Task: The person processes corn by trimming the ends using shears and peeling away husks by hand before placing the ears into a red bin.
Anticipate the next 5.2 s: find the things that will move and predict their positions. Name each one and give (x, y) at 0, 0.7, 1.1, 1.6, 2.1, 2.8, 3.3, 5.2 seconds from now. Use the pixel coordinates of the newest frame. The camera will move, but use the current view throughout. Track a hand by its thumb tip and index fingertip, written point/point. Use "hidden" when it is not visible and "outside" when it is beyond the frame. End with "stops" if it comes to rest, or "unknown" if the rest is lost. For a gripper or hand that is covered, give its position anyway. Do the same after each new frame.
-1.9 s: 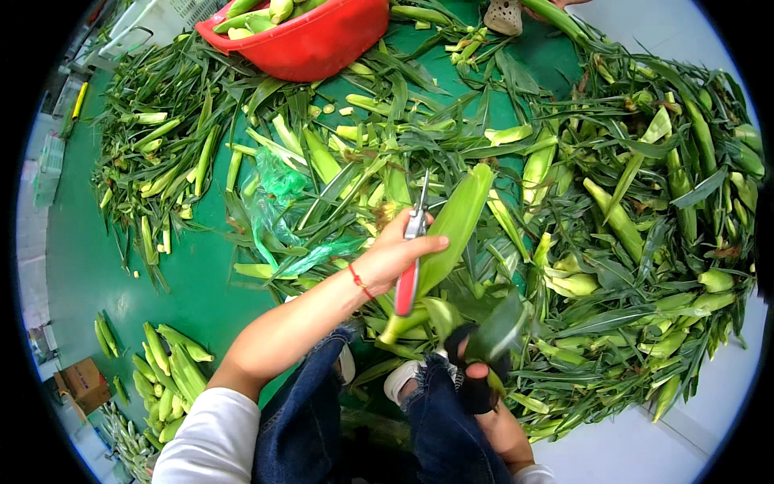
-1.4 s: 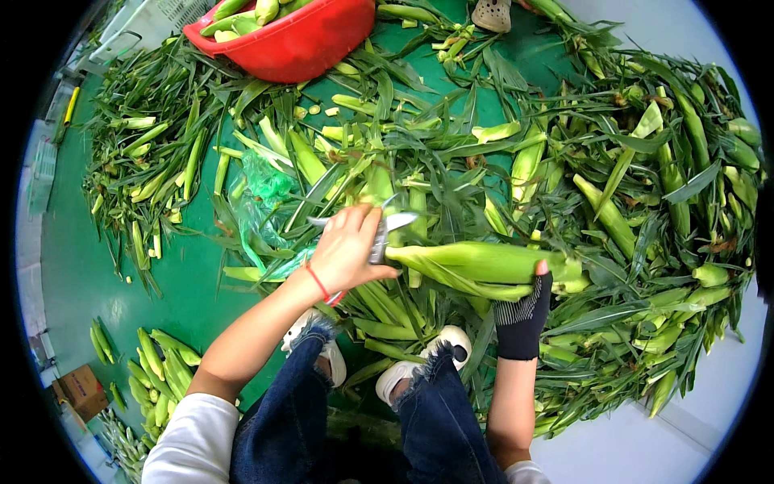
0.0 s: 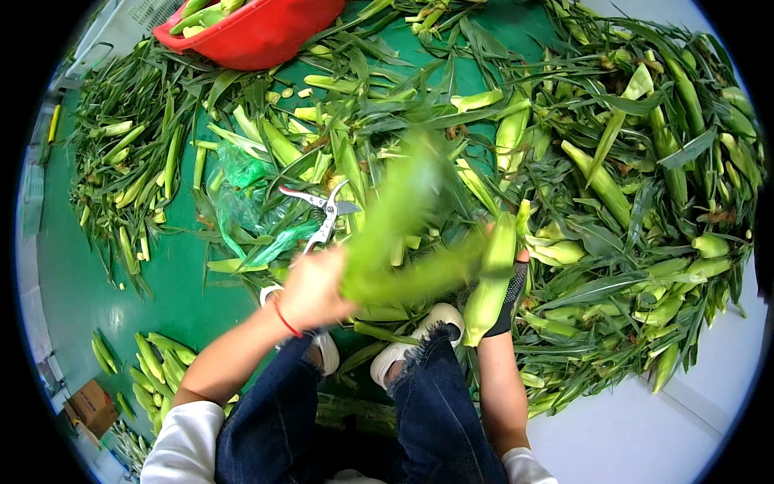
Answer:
red-handled pruning shears: (327, 218) (322, 218) (349, 295) (382, 328) (332, 267) (363, 232) (375, 234) (167, 170)
ear of corn in green husk: (492, 278) (459, 276) (483, 256) (484, 273) (454, 301) (413, 266) (410, 268) hidden
left hand: (356, 289)/(361, 249) (315, 241)/(322, 196) (350, 276)/(379, 264) (399, 330)/(415, 310) (357, 265)/(350, 246) (383, 247)/(387, 212) (385, 260)/(381, 229) (131, 112)/(153, 105)
right hand: (526, 253)/(498, 224) (485, 257)/(456, 235) (514, 251)/(497, 231) (495, 277)/(502, 249) (419, 301)/(449, 274) (443, 266)/(409, 239) (391, 288)/(424, 244) (399, 292)/(395, 269)

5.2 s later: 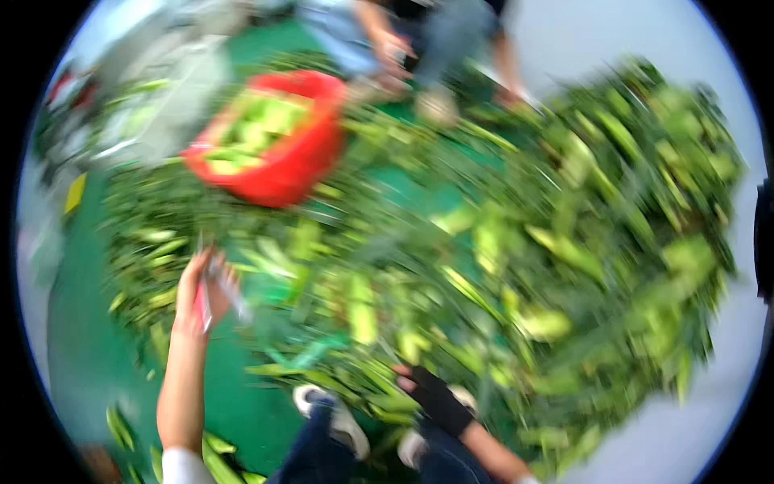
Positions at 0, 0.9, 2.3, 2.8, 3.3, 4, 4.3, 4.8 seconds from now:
red-handled pruning shears: (213, 284) (366, 375) (386, 375) (368, 378) (376, 378) (327, 270) (401, 366) (384, 390)
ear of corn in green husk: hidden (493, 343) (460, 353) (456, 385) (420, 370) hidden hidden hidden
leafy ear of corn: (568, 254) (568, 254) (568, 254) (568, 254) (568, 254) (550, 266) (441, 358) (432, 344)
left hand: (182, 228)/(199, 227) (381, 384)/(382, 352) (382, 394)/(393, 349) (378, 394)/(386, 370) (394, 380)/(388, 354) (345, 276)/(338, 247) (408, 389)/(403, 358) (402, 405)/(399, 380)
right hand: (403, 386)/(398, 370) (465, 378)/(460, 378) (451, 370)/(468, 340) (462, 370)/(448, 364) (452, 367)/(428, 355) (558, 292)/(564, 270) (469, 359)/(463, 335) (456, 328)/(433, 328)

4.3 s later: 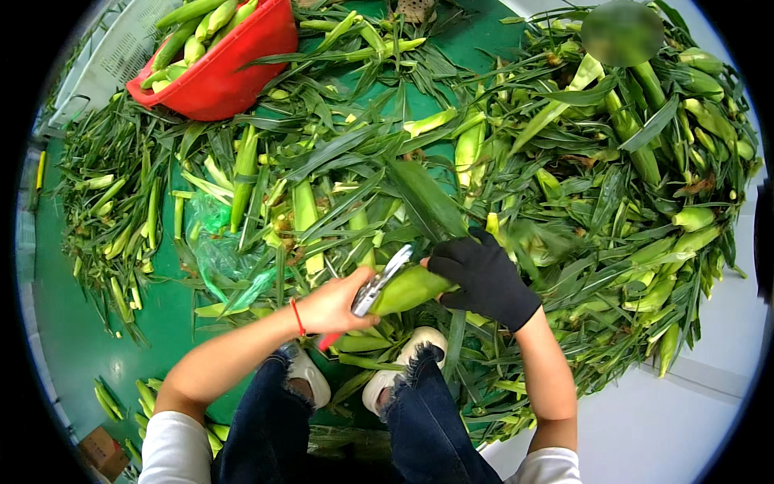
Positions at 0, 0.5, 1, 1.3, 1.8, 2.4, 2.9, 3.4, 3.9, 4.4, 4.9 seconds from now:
red-handled pruning shears: (369, 294) (351, 324) (61, 110) (124, 218) (308, 290) (334, 275) (353, 346) (364, 323) (342, 303) (324, 308) (267, 287)
leafy ear of corn: (414, 288) (401, 268) hidden hidden hidden hidden hidden hidden hidden hidden hidden
pale green ear of corn: (535, 237) (535, 237) (535, 237) (535, 237) (533, 242) (374, 268) (461, 255) (426, 279) (393, 302) (420, 315) (271, 241)
left hand: (378, 324)/(372, 284) (372, 343)/(369, 312) unknown
right hand: (452, 286)/(444, 255) (436, 246)/(407, 245) (439, 282)/(436, 253) (407, 296)/(403, 281) (531, 239)/(538, 215) (401, 325)/(401, 299) (491, 249)/(473, 241) (443, 280)/(447, 257) (410, 326)/(429, 286) (451, 296)/(422, 292) (383, 322)/(390, 269)

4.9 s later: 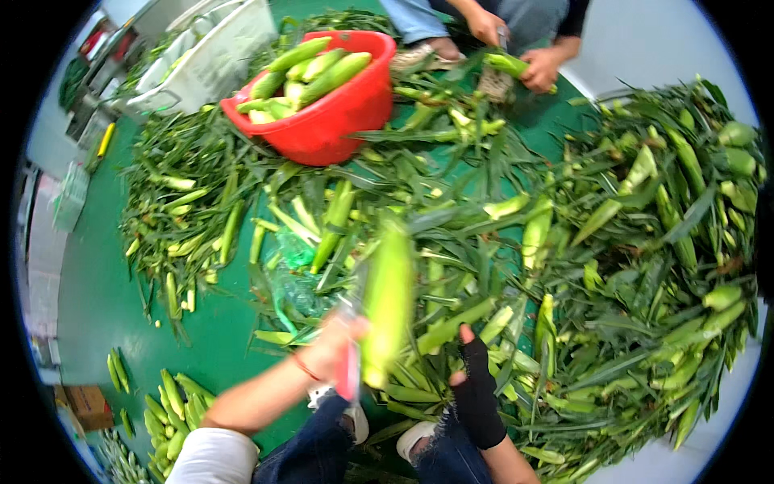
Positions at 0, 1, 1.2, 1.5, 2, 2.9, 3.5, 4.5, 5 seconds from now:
red-handled pruning shears: (351, 333) (420, 321) (419, 335) (404, 339) (422, 387) (326, 272) (428, 323) (397, 334) (292, 181)
long ear of corn with brown silk: hidden (480, 349) (483, 323) (479, 318) (531, 337) (490, 364) (478, 337) (472, 356) (293, 131)
left hand: (358, 314)/(367, 300) (442, 341)/(437, 318) (439, 360)/(437, 332) (429, 360)/(435, 333) (433, 387)/(442, 360) (343, 263)/(335, 245) (429, 344)/(437, 310) (423, 345)/(420, 317) (271, 137)/(294, 132)
right hand: (452, 375)/(460, 334) (497, 363)/(500, 335) (494, 340)/(492, 319) (488, 363)/(490, 345) (528, 335)/(540, 322) (522, 346)/(489, 329) (477, 342)/(487, 324) (495, 339)/(474, 336) (510, 348)/(492, 335)

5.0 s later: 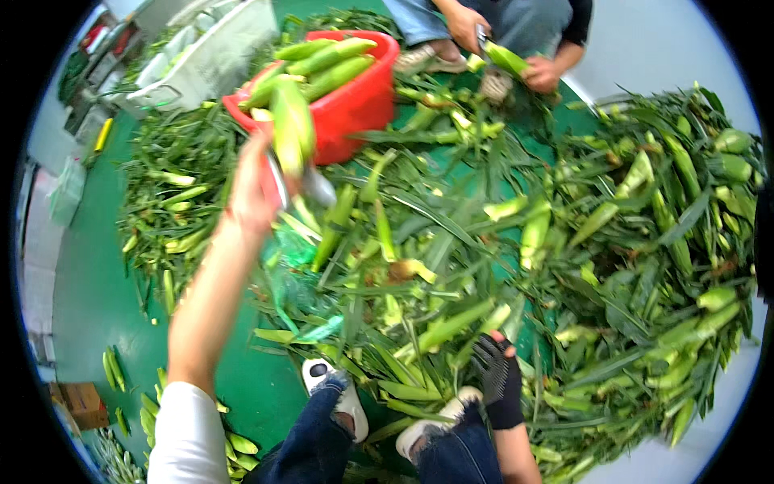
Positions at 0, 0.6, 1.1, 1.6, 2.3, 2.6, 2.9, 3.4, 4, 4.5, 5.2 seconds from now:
red-handled pruning shears: (288, 175) (372, 358) (425, 367) (423, 371) (421, 345) (416, 358) (416, 372) (414, 363) (412, 388) (400, 379) (385, 351)
slender ear of corn: (580, 334) (580, 334) (568, 341) (461, 332) (504, 328) (500, 339) (484, 358) (481, 346) (495, 339) (491, 338) (515, 348)
left hand: (269, 130)/(291, 126) (378, 340)/(390, 337) (444, 358)/(446, 357) (446, 366)/(445, 356) (415, 358)/(417, 324) (435, 385)/(430, 344) (427, 396)/(424, 364) (425, 384)/(421, 350) (425, 389)/(432, 363) (415, 379)/(423, 364) (388, 326)/(395, 324)
right hand: (502, 346)/(484, 333) (557, 343)/(559, 334) (568, 356)/(579, 330) (450, 368)/(456, 349) (502, 336)/(504, 317) (507, 344)/(501, 326) (539, 328)/(518, 321) (540, 315)/(515, 310) (536, 341)/(534, 329) (523, 338)/(532, 328) (554, 333)/(534, 314)

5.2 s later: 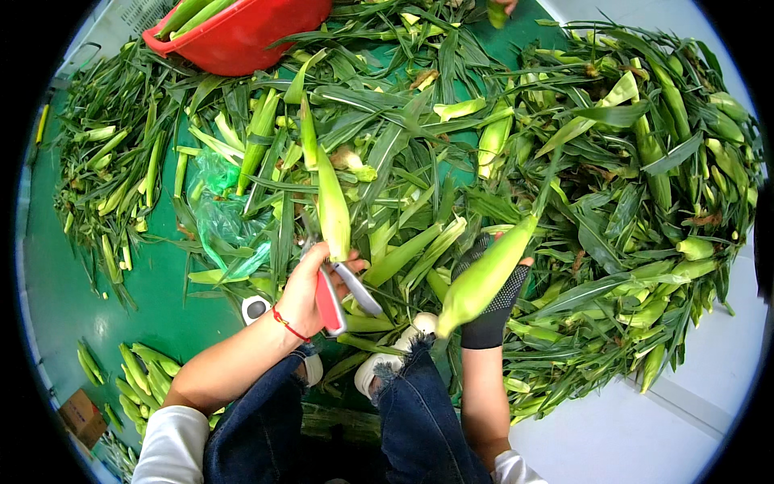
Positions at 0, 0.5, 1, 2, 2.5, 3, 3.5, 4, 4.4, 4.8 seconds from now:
red-handled pruning shears: (331, 278) (365, 310) (392, 329) (377, 260) (355, 251) (373, 253) (349, 240) (337, 246) (337, 250) (359, 295)
slender ear of corn: (487, 275) (500, 268) (489, 275) (419, 290) (409, 284) (402, 283) (408, 283) (412, 277) (391, 273) (396, 284)
left hand: (332, 247)/(342, 244) (386, 295)/(380, 287) (410, 327)/(416, 307) (400, 289)/(398, 249) (366, 264)/(381, 229) (396, 284)/(387, 245) (364, 271)/(369, 230) (358, 257)/(367, 227) (362, 257)/(359, 222) (382, 325)/(361, 288)
right hand: (532, 259)/(508, 234) (520, 270)/(510, 257) (503, 276)/(507, 255) (405, 311)/(426, 272) (454, 271)/(400, 244) (397, 284)/(408, 261) (449, 246)/(431, 251) (461, 294)/(422, 229) (362, 306)/(402, 238) (403, 267)/(422, 241)

